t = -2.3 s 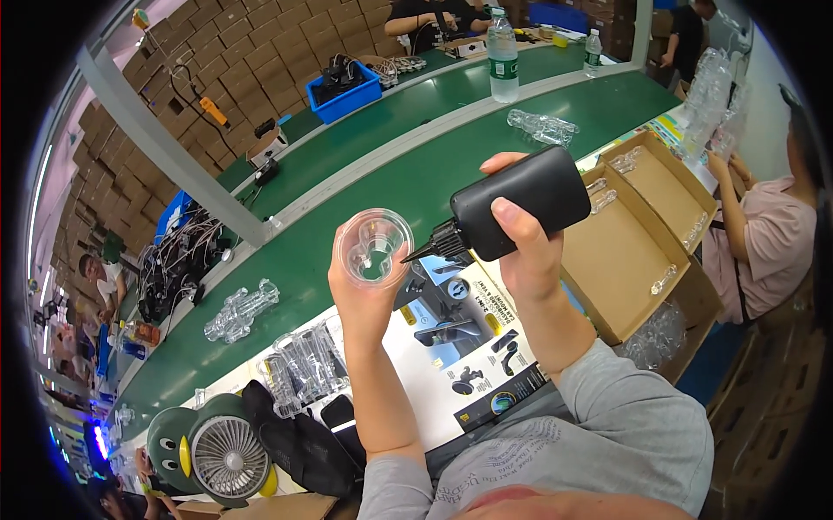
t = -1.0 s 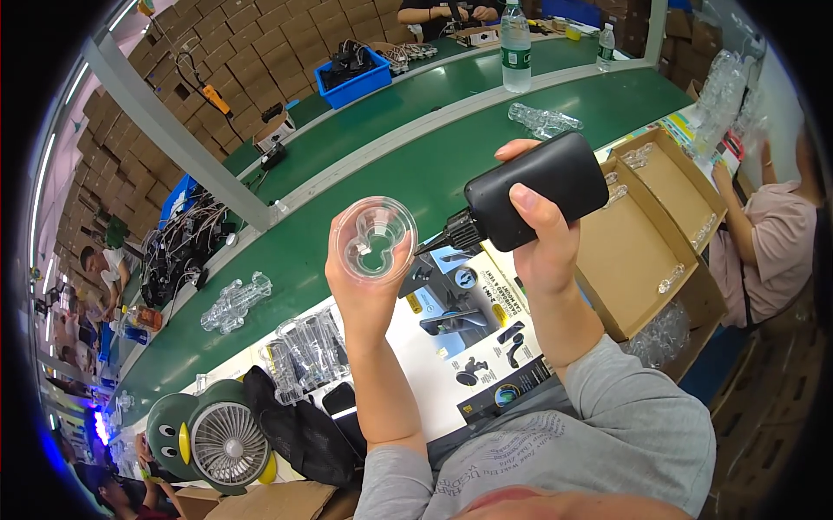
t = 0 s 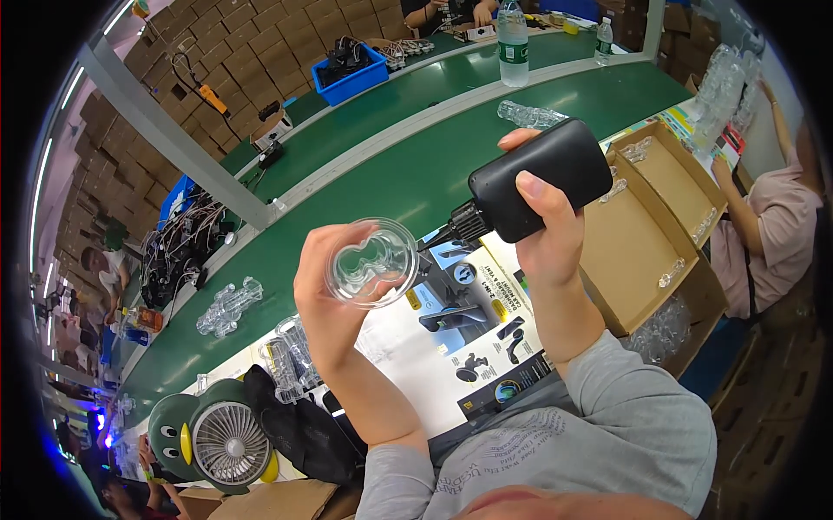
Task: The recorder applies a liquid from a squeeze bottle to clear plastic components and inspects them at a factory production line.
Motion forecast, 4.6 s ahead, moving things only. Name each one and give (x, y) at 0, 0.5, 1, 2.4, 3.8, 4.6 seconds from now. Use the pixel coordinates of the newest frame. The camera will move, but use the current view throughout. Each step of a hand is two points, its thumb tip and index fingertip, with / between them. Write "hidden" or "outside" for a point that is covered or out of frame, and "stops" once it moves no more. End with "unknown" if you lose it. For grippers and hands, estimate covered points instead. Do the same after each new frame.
black squeeze bottle: (534, 183) (538, 183) (540, 181) (551, 178) (548, 186) (553, 184)
clear plastic flanged tube: (372, 264) (374, 260) (379, 265) (391, 222) (398, 225) (380, 227)
left hand: (404, 273)/(361, 231) (386, 282)/(348, 228) (362, 277)/(351, 224) (419, 241)/(354, 203) (433, 243)/(362, 213) (420, 246)/(339, 217)
right hand: (525, 179)/(520, 137) (531, 178)/(527, 137) (532, 179)/(527, 137) (552, 168)/(543, 127) (541, 182)/(542, 134) unknown

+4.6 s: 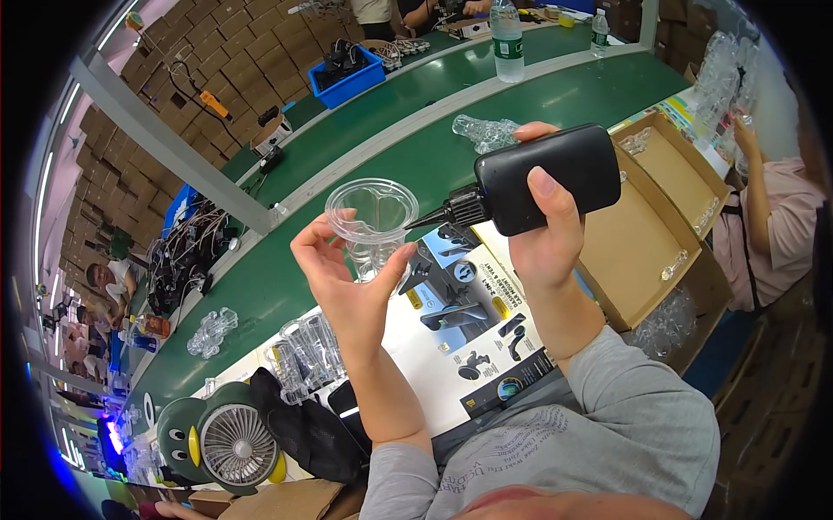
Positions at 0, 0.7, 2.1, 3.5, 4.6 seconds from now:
black squeeze bottle: (542, 180) (548, 177) (426, 182) hidden (385, 289)
clear plastic flanged tube: (374, 229) (363, 227) (294, 251) (430, 171) (467, 150)
clear plastic rocket-shaped body: (488, 133) (488, 133) (488, 133) (445, 150) (409, 146)
left hand: (414, 247)/(333, 221) (395, 256)/(321, 227) (267, 254)/(242, 242) (399, 218)/(353, 195) (361, 213)/(339, 192)

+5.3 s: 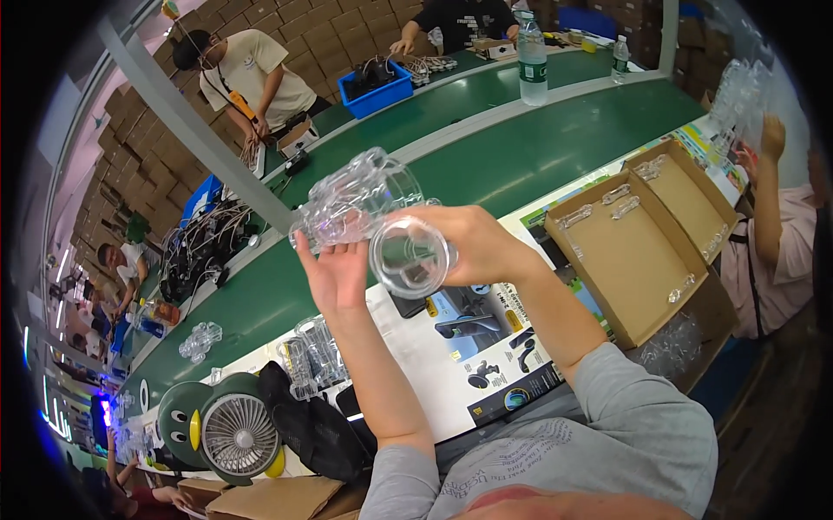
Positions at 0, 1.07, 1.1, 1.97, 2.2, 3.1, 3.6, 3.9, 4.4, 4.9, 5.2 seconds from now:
clear plastic flanged tube: (413, 255) (429, 290) (429, 291) (427, 307) (426, 341) (433, 438) (432, 440) (426, 431) (451, 382) (448, 378) (429, 381)
clear plastic rocket-shaped body: (354, 199) (310, 301) (312, 302) (314, 315) (315, 356) (361, 469) (361, 478) (363, 478) (378, 474) (368, 471) (358, 476)
left hand: (296, 235)/(327, 216) (223, 337)/(227, 280) (224, 337)/(228, 280) (225, 352)/(223, 292) (220, 434)/(195, 356) outside outside outside outside outside outside
right hand: (429, 269)/(398, 225) (444, 323)/(422, 268) (443, 323)/(422, 269) (437, 342)/(407, 289) (441, 369)/(409, 312) (421, 423)/(387, 408) (423, 420)/(391, 412) (429, 417)/(396, 403) (431, 406)/(404, 394) (431, 403)/(405, 392) (420, 401)/(397, 394)

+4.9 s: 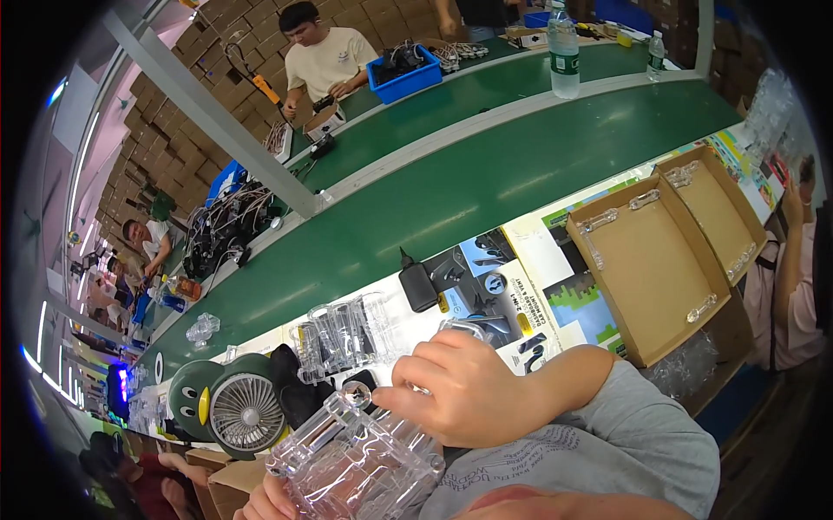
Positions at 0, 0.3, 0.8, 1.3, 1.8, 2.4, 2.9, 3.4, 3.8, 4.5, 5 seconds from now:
clear plastic flanged tube: (436, 387) (316, 393) (366, 351) (336, 254) (385, 230) (447, 180) (478, 192) (468, 197) (473, 187) (455, 194) (413, 214)
clear plastic rocket-shaped body: (354, 464) (346, 470) (302, 396) (267, 278) (287, 254) (366, 191) (414, 201) (409, 217) (419, 214) (404, 222) (359, 245)
left hand: (226, 517)/(221, 510) outside (291, 499)/(204, 400) (295, 247)/(275, 235) (423, 232)/(403, 192) (363, 242)/(314, 213) (231, 328)/(206, 320) (234, 331)/(208, 319) (237, 330)/(212, 317) (239, 333)/(212, 320) (233, 344)/(206, 333)
right hand: (417, 409)/(392, 397) (408, 406)/(384, 398) (440, 306)/(410, 277) (449, 250)/(416, 194) (420, 240)/(425, 170) (479, 170)/(478, 158) (496, 182)/(501, 174) (486, 185)/(494, 175) (488, 190)/(498, 172) (462, 210)/(459, 200) (407, 289)/(399, 284)

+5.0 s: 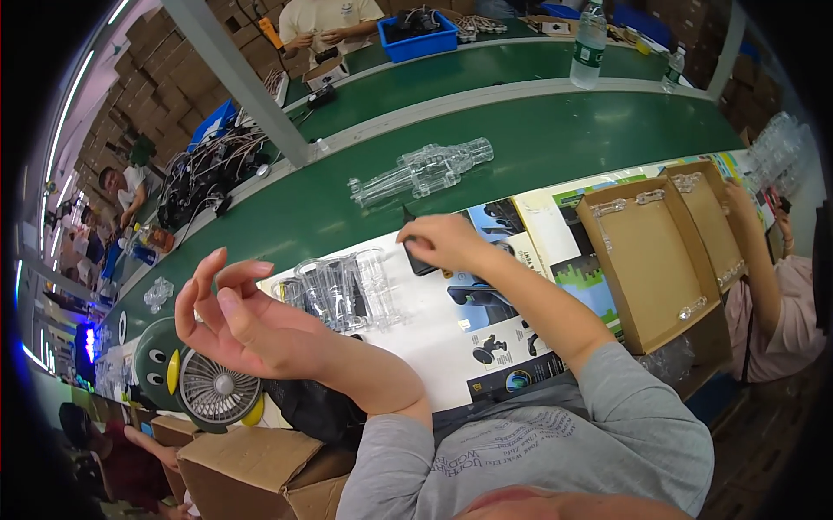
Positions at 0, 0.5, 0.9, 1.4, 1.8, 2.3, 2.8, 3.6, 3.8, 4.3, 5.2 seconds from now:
black squeeze bottle: (419, 252) (419, 252) (419, 251) (419, 250) (415, 244) (409, 250) (404, 249) (538, 127) (552, 136) (559, 162) (557, 160)
clear plastic flanged tube: (379, 286) (379, 288) (392, 189) (282, 203) (307, 200) (307, 200) (292, 201) (374, 177) (398, 188) (420, 186) (420, 187)
left hand: (222, 296)/(187, 280) (224, 302)/(191, 286) (345, 205)/(303, 188) (285, 210)/(227, 209) (297, 211)/(227, 200) (299, 209)/(229, 196) (288, 213)/(225, 200) (383, 171)/(370, 153) (419, 191)/(404, 158) (447, 201)/(433, 173) (449, 204)/(433, 172)
right hand: (411, 249)/(401, 243) (388, 322)/(378, 308) (405, 261)/(386, 225) (415, 243)/(400, 220) (414, 272)/(412, 243) (420, 278)/(407, 230) (413, 264)/(422, 240) (560, 111)/(552, 112) (573, 116)/(561, 100) (570, 148)/(567, 114) (568, 145)/(563, 111)

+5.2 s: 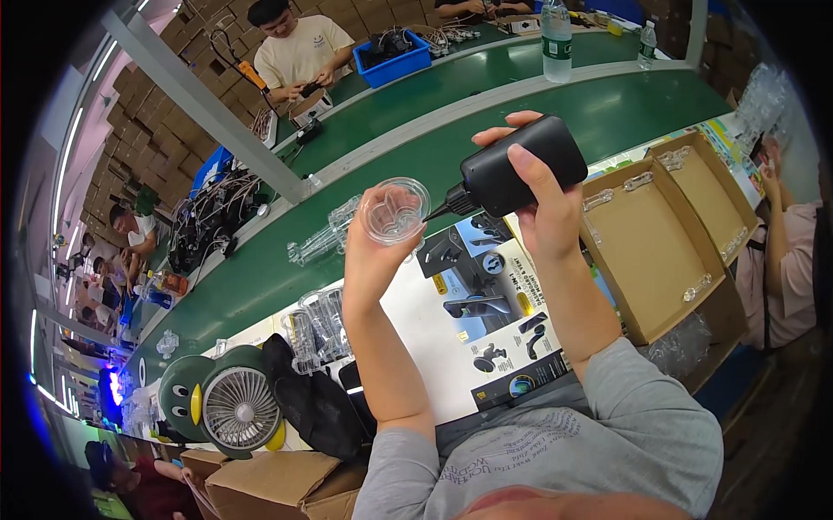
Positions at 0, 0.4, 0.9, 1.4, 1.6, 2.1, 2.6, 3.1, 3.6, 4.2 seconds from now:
black squeeze bottle: (521, 166) (521, 167) (522, 165) (526, 162) stops
clear plastic flanged tube: (396, 213) (395, 213) (393, 214) (391, 216) (391, 217) (394, 220) (390, 216) (391, 213) (392, 218) (396, 239)
left hand: (425, 225)/(406, 197) (424, 227)/(403, 195) (422, 227)/(401, 193) (420, 230)/(398, 195) (420, 230)/(399, 195) (422, 235)/(401, 200) (414, 232)/(380, 197) (403, 235)/(375, 193) (381, 223)/(376, 193) (376, 231)/(377, 207)
right hand: (515, 153)/(510, 118) (516, 153)/(512, 119) (521, 150)/(513, 117) (526, 143)/(518, 114) (530, 140)/(522, 113) (536, 135)/(527, 108) stops

